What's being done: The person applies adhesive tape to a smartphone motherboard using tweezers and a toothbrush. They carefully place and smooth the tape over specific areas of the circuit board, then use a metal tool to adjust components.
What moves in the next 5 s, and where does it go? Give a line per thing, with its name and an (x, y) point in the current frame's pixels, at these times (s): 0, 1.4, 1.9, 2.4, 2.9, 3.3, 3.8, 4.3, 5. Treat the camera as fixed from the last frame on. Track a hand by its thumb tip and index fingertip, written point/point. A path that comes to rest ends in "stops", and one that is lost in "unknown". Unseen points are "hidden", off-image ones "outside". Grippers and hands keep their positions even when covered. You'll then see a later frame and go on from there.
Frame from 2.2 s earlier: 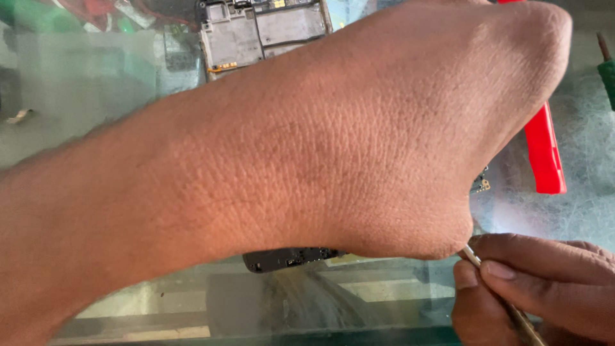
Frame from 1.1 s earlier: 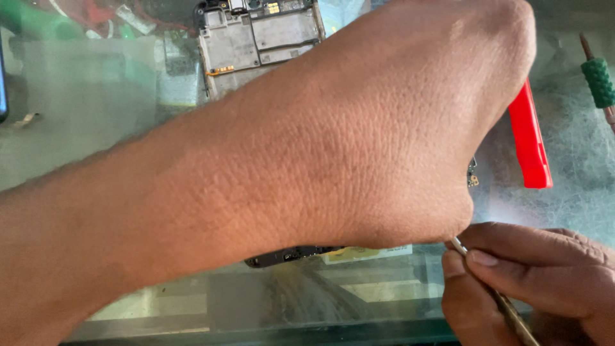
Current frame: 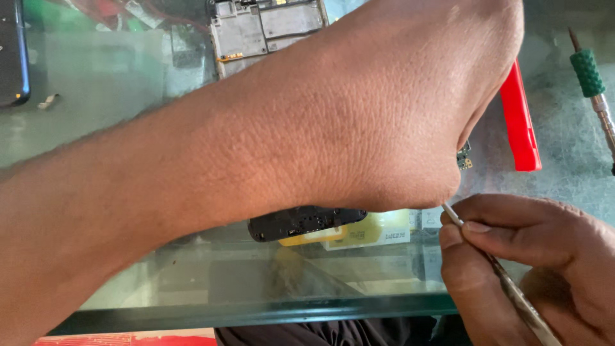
metal tweezers: (510, 288) (507, 287) (502, 284) (501, 281) (499, 282) (494, 280) stops
green smartphone motherboard: (457, 159) (455, 158) (417, 167) (414, 169) stops
left hand: (411, 143)/(399, 138) (411, 137)/(395, 134) (392, 142)/(413, 152) (397, 154)/(426, 147) (394, 151)/(429, 151) (378, 146)/(420, 148) (377, 152)/(421, 144) (381, 151)/(423, 144) (372, 147)/(415, 150)
right hand: (450, 226)/(479, 229) (442, 224)/(474, 229) (446, 238)/(475, 241) (447, 236)/(476, 232) (443, 233)/(468, 230) (438, 235)/(458, 222) (439, 234)/(464, 227) (433, 231)/(460, 231) (439, 232)/(464, 228)

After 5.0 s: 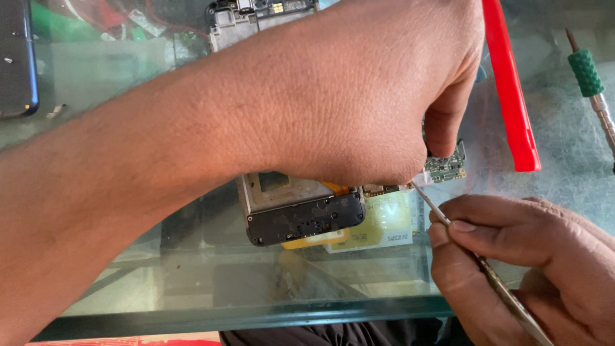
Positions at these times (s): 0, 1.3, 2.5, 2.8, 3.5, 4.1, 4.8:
metal tweezers: (497, 283) (497, 277) (550, 278) (515, 267) (492, 235) (481, 239) (492, 225)
green smartphone motherboard: (411, 171) (411, 168) (408, 154) (398, 138) (387, 124) (382, 132) (384, 137)
left hand: (372, 151)/(415, 153) (382, 157)/(427, 145) (399, 128)/(447, 113) (363, 185)/(369, 185) (352, 150)/(351, 152) (356, 153)/(358, 144) (349, 166)/(356, 157)
right hand: (441, 234)/(466, 230) (442, 228)/(463, 223) (489, 200)/(472, 174) (459, 196)/(440, 164) (453, 194)/(427, 140) (447, 189)/(422, 148) (437, 183)/(457, 144)

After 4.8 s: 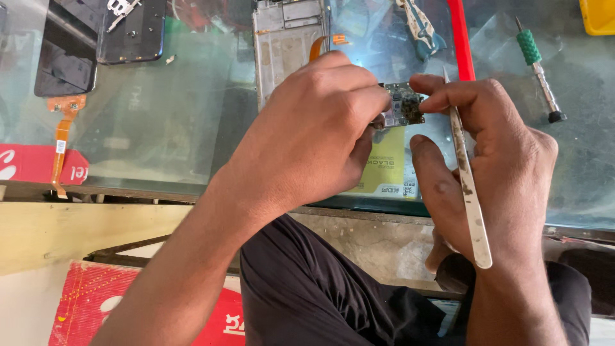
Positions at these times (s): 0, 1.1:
metal tweezers: (465, 175) (460, 198)
left hand: (360, 131)/(365, 122) (373, 147)/(381, 120)
right hand: (426, 144)/(437, 108) (419, 135)/(420, 124)

